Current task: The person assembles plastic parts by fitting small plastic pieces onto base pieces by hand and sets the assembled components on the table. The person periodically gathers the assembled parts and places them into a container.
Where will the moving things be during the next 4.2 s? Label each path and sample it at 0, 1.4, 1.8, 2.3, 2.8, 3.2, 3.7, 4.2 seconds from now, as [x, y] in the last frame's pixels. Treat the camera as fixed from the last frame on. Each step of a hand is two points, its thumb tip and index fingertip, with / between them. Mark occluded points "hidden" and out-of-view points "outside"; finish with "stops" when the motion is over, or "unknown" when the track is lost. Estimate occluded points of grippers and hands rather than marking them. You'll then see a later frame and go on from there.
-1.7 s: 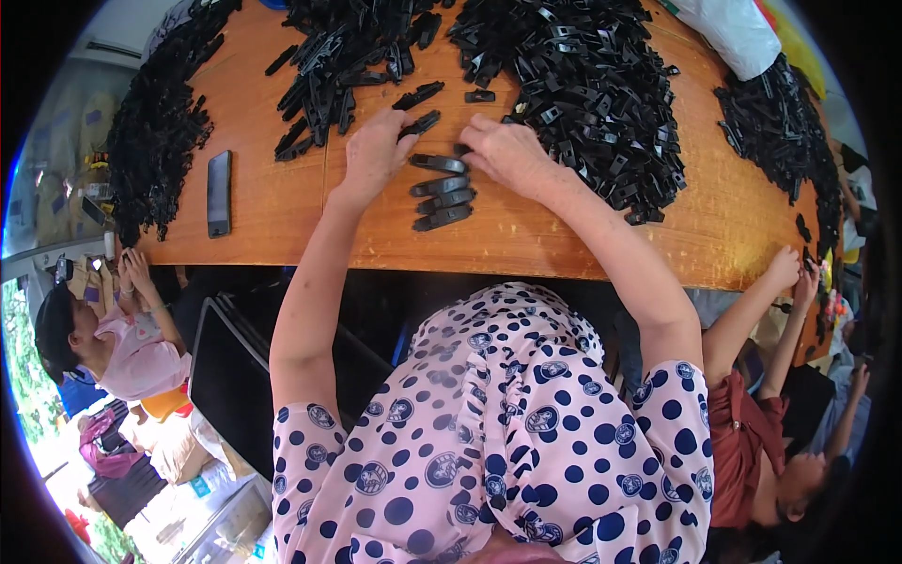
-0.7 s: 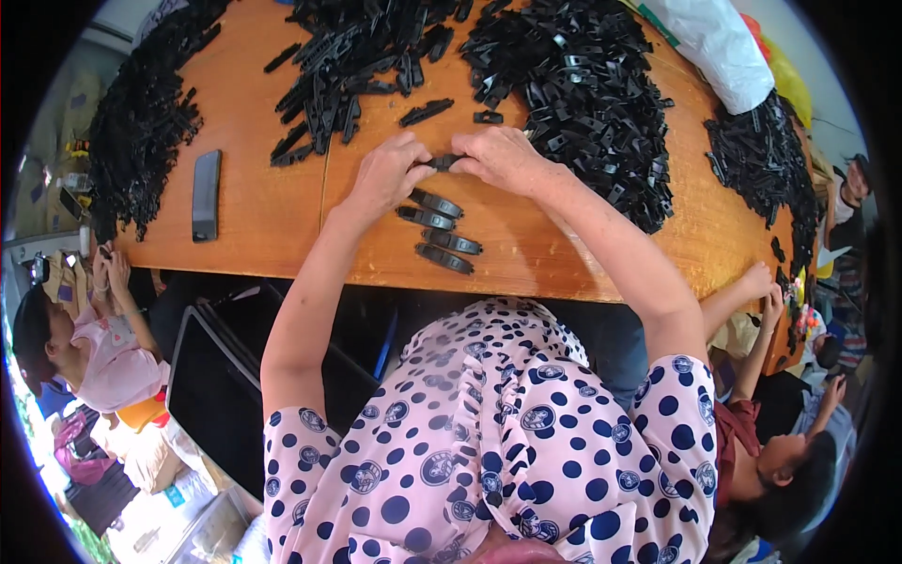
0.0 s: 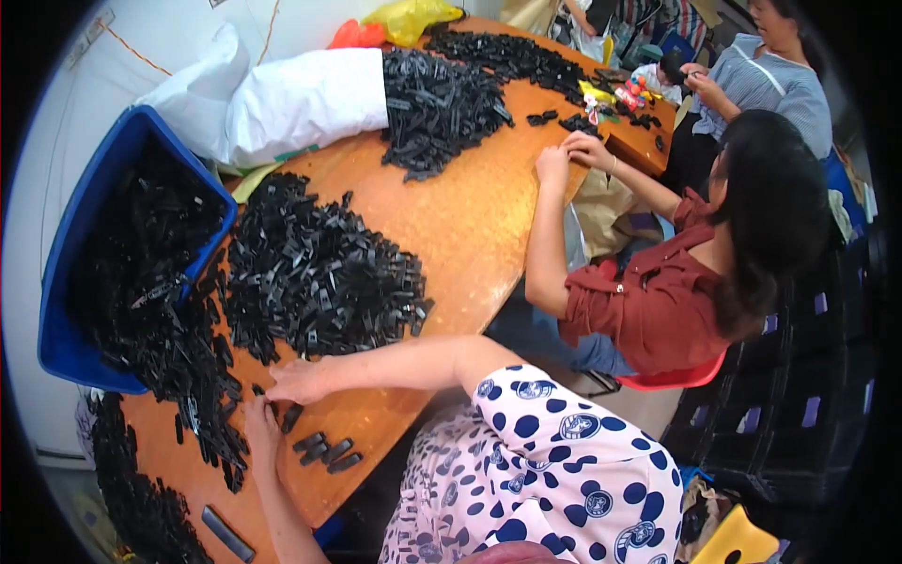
small black plastic piece: [258, 389] [262, 406] [262, 417] hidden hidden hidden hidden hidden
long black plastic base: hidden hidden hidden hidden hidden [237, 478] [280, 462] [313, 440]
small black plastic piece: hidden hidden hidden hidden hidden hidden [322, 351] [322, 385]
left hand: [267, 407]/[266, 400] [284, 410]/[277, 408] [287, 406]/[280, 405] [371, 440]/[339, 423] [377, 542]/[352, 541] [247, 479]/[233, 473] [293, 457]/[284, 459] [310, 433]/[300, 425]
right hand: [289, 402]/[277, 399] [292, 380]/[293, 368] [292, 393]/[290, 381] [291, 398]/[286, 392] [346, 535]/[336, 527] [316, 390]/[308, 386] [347, 346]/[336, 347] [322, 392]/[317, 379]

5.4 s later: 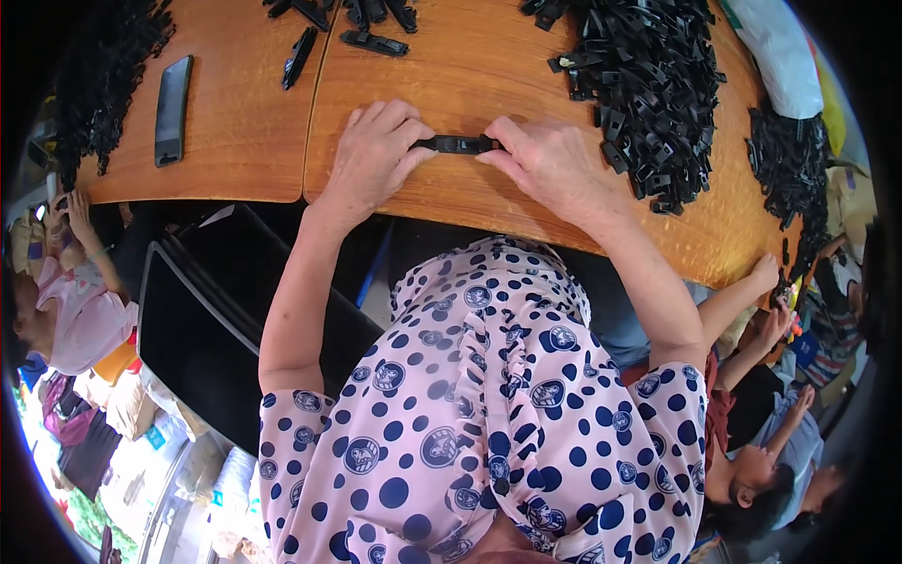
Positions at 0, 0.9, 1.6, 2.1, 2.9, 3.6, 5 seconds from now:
long black plastic base: [375, 44] [375, 47] [461, 103] [460, 105] [467, 112] stops
small black plastic piece: hidden [552, 63] [518, 105] [483, 111] hidden hidden hidden
long black plastic base: [299, 58] [299, 58] [299, 58] [299, 58] [341, 52] [419, 29] [445, 95]
small black plastic piece: hidden hidden hidden hidden [523, 88] [535, 89] [464, 92]
left hand: [427, 153]/[426, 131] [367, 54]/[367, 34] [429, 108]/[428, 87] [439, 114]/[436, 101] [345, 89]/[339, 81] [445, 45]/[392, 36] [426, 111]/[419, 92]
right hand: [486, 158]/[498, 139] [567, 85]/[566, 71] [519, 116]/[526, 96] [484, 123]/[496, 109] [532, 83]/[520, 71] [534, 100]/[537, 81] [468, 98]/[474, 84]

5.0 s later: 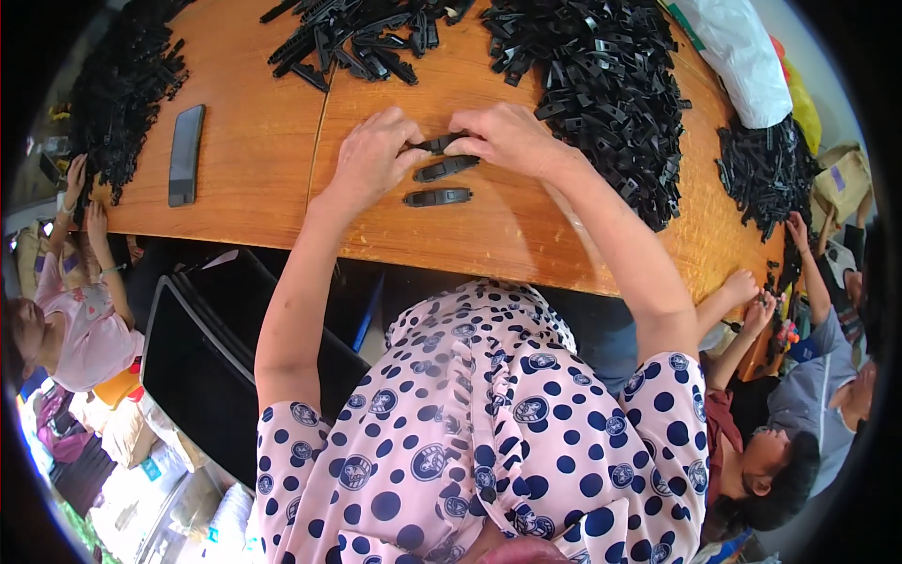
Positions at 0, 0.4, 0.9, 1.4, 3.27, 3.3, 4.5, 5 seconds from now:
long black plastic base: [438, 197] [483, 185] [456, 185] [475, 175] hidden hidden hidden hidden
long black plastic base: hidden hidden hidden hidden [398, 130] [413, 136] [486, 218] [489, 196]
small black plastic piece: hidden hidden hidden hidden hidden hidden [527, 165] [529, 188]
left hand: [422, 157]/[416, 140] [444, 192]/[468, 158] [445, 167]/[454, 139] [453, 158]/[462, 133] [376, 142]/[371, 128] [397, 149]/[392, 136] [447, 195]/[474, 182] [469, 194]/[467, 171]
right hand: [459, 145]/[464, 132] [480, 141]/[488, 146] [475, 127]/[484, 128] [489, 140]/[490, 149] [538, 85]/[526, 73] [537, 78]/[524, 66] [528, 174]/[537, 161] [525, 200]/[532, 185]

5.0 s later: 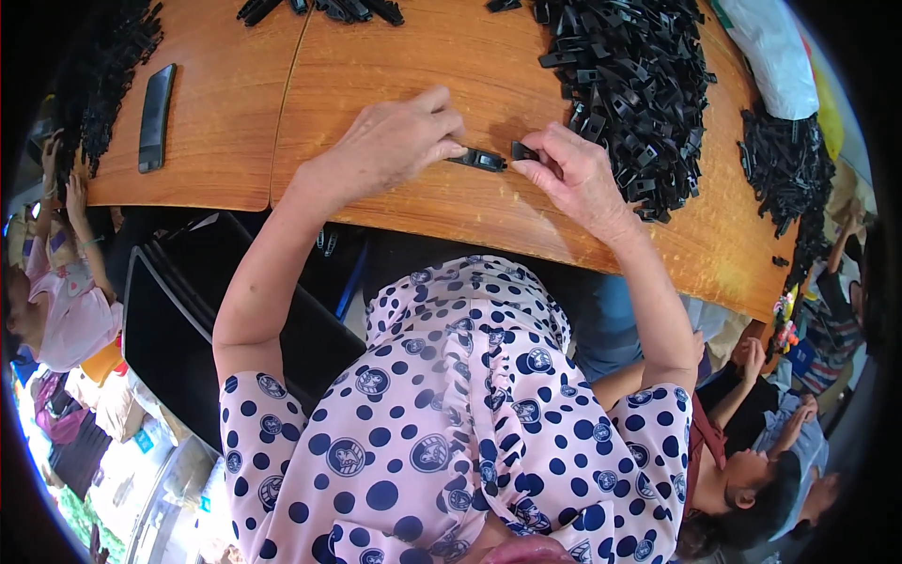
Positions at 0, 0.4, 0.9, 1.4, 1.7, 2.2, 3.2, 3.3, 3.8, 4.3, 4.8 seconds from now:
small black plastic piece: [524, 151] [510, 172] hidden hidden hidden hidden hidden hidden hidden hidden hidden
long black plastic base: hidden hidden hidden [345, 9] [370, 40] [422, 78] [429, 84] [430, 89] [431, 108] stops
small black plastic piece: hidden hidden hidden hidden [522, 49] [509, 87] [454, 88] [456, 94] hidden hidden hidden
long black plastic base: hidden hidden hidden hidden hidden hidden [351, 5] [351, 5] [373, 19] [435, 70] [432, 70]
small black plastic piece: hidden hidden hidden hidden hidden [512, 56] [512, 56] [512, 56] [504, 50] [491, 64] [456, 70]
left hand: [454, 157]/[451, 131] [448, 167]/[438, 152] [446, 168]/[437, 155] [344, 21]/[352, 0] [367, 45]/[369, 28] [417, 68]/[422, 54] [425, 96]/[420, 80] [425, 100]/[424, 83] [362, 25]/[366, 9] [410, 73]/[405, 51] [416, 80]/[408, 69]
right hand: [520, 165]/[529, 148] [506, 185]/[521, 171] [478, 179]/[503, 165] [522, 17]/[507, 5] [516, 55]/[515, 39] [519, 96]/[517, 74] [448, 103]/[464, 88] [455, 104]/[466, 84] [505, 68]/[493, 46] [494, 77]/[500, 63] [453, 83]/[466, 70]

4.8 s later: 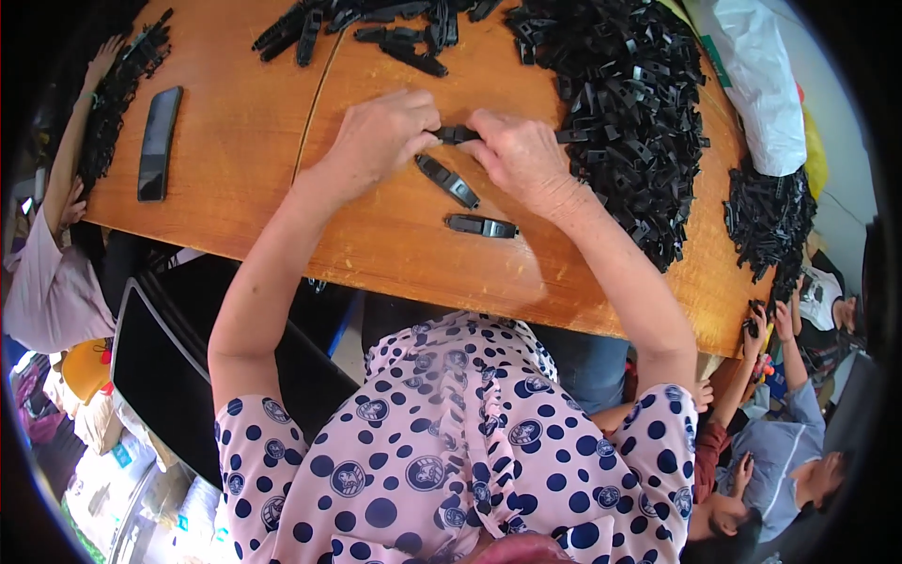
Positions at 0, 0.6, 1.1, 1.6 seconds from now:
long black plastic base: [413, 58] [427, 65] [430, 92] [433, 92]
small black plastic piece: hidden hidden [499, 91] [470, 93]
left hand: [432, 140]/[425, 128] [407, 70]/[412, 61] [413, 111]/[410, 96] [415, 100]/[413, 75]
right hand: [467, 147]/[481, 135] [522, 56]/[517, 43] [522, 94]/[506, 92] [503, 105]/[472, 94]

